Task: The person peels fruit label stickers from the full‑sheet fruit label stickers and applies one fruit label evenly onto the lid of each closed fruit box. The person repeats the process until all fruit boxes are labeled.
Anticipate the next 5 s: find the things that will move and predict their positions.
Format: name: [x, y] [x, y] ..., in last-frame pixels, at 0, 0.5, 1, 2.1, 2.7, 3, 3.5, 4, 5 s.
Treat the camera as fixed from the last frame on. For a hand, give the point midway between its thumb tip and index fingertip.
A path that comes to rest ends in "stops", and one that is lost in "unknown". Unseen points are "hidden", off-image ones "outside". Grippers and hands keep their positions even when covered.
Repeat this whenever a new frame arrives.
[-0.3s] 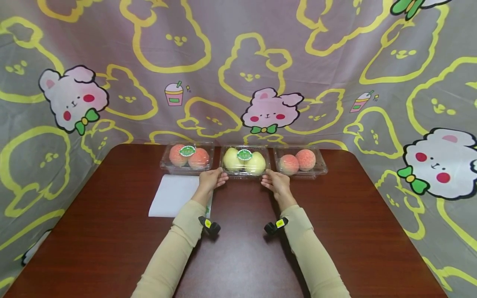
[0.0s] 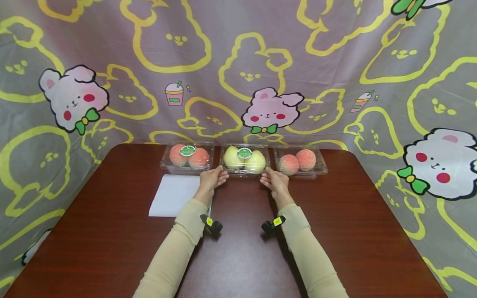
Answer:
left hand: [222, 168] [222, 167] [221, 170] [231, 179] [235, 182] stops
right hand: [266, 170] [266, 169] [270, 171] [295, 173] [306, 171] [305, 171] [305, 171] [306, 174] [329, 178]

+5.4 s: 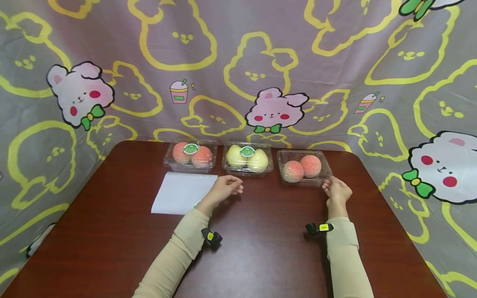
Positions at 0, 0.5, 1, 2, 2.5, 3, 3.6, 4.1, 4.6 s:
clear plastic box of peaches: [303, 168] [305, 171] [305, 173] [307, 179] [308, 179] [308, 179] [308, 183] [308, 189] [307, 191]
right hand: [331, 177] [333, 182] [334, 182] [335, 186] [333, 181] [333, 180] [335, 184] [332, 188] [333, 189]

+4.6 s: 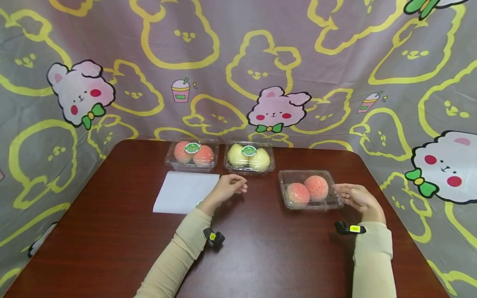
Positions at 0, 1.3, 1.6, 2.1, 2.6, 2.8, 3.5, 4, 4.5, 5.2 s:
clear plastic box of peaches: [309, 190] [298, 194] [295, 194] [288, 193] [282, 193] [279, 193] [274, 194] [269, 193] [265, 194] [260, 194]
left hand: [245, 182] [245, 184] [245, 183] [246, 184] [245, 184] [245, 184] [246, 186] [241, 186] [238, 186] [232, 186]
right hand: [335, 189] [323, 191] [322, 191] [315, 192] [308, 192] [307, 191] [301, 192] [296, 193] [293, 193] [288, 193]

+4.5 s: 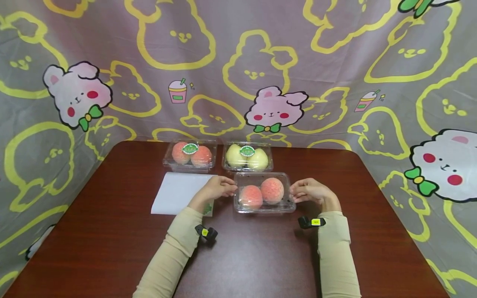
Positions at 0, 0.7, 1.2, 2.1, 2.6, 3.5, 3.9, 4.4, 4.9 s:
clear plastic box of peaches: [263, 194] [258, 194] [253, 193] [249, 192] stops
left hand: [236, 187] [230, 186] [226, 186] [221, 185] [220, 184] [191, 179] [179, 180] [169, 187] [168, 190]
right hand: [291, 192] [286, 193] [282, 192] [276, 192] stops

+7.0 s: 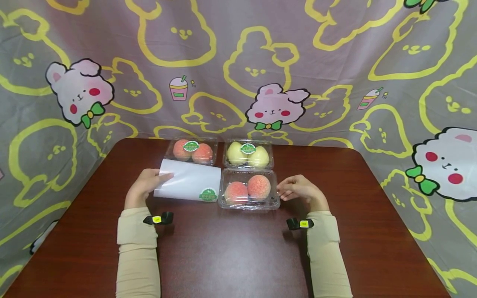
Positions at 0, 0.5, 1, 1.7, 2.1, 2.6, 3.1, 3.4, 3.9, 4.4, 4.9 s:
white sticker backing sheet: [188, 180] [190, 167] [197, 158] [212, 154] [217, 157] [217, 159] [220, 164] stops
green fruit label sticker: [208, 195] [208, 180] [218, 172] [235, 168] [241, 172] [241, 174] [244, 170] [245, 170] [249, 172] [252, 177] [252, 177]
left hand: [170, 176] [171, 169] [176, 164] [190, 158] [195, 161] [194, 157] [202, 161] [204, 160] [208, 162] [212, 165] [214, 166]
right hand: [278, 189] [280, 183] [271, 182] [256, 177] [251, 174] [251, 175] [254, 171] [257, 167] [250, 172] [251, 174] [253, 173]

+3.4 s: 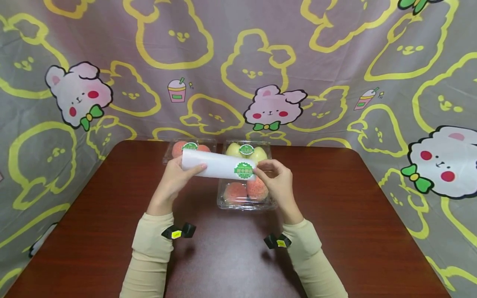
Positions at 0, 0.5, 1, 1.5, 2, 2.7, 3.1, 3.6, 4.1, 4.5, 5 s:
green fruit label sticker: [244, 171] [247, 173] [250, 178] [251, 177] [251, 174] [249, 174] [247, 176] [243, 177] [240, 178] [239, 178] [236, 181]
left hand: [202, 161] [206, 163] [211, 166] [213, 167] [212, 166] [210, 163] [208, 163] [206, 162] [203, 161] [202, 161] [198, 159]
right hand: [256, 168] [248, 172] [250, 174] [252, 174] [254, 172] [255, 171] [253, 173] [251, 176] [249, 178] [249, 180] [246, 184]

